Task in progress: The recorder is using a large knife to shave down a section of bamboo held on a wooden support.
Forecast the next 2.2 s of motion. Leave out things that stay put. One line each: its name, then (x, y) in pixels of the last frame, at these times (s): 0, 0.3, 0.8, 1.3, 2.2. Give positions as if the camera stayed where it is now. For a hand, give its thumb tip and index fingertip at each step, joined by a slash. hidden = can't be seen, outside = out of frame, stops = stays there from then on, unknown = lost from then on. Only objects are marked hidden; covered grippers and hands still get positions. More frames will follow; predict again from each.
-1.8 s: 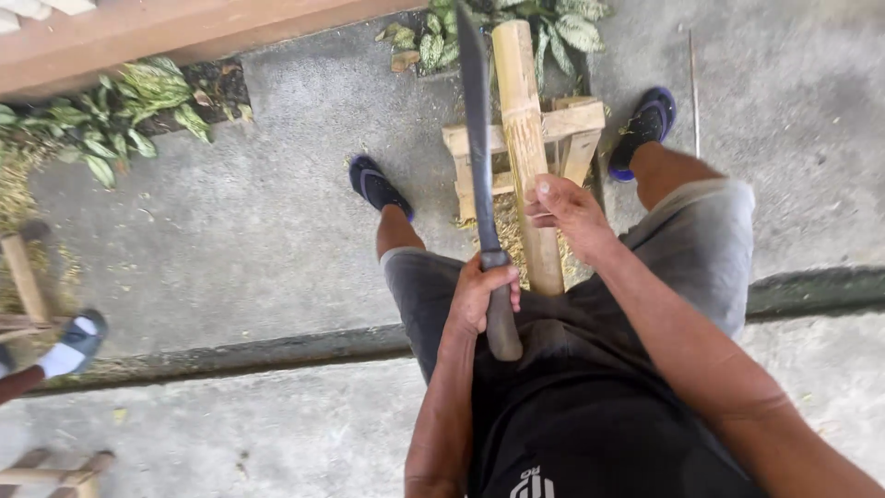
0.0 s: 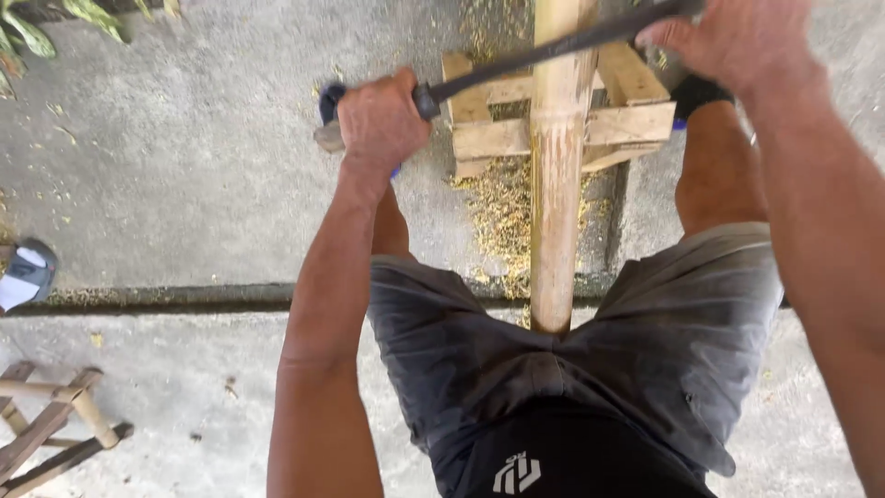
large dark-bladed knife: (509, 65) (512, 63) (513, 86) (520, 46) (519, 42)
left hand: (417, 105)/(408, 104) (420, 105)/(409, 109) (422, 117)/(411, 119) (426, 94)/(418, 92) (419, 92)/(414, 82)

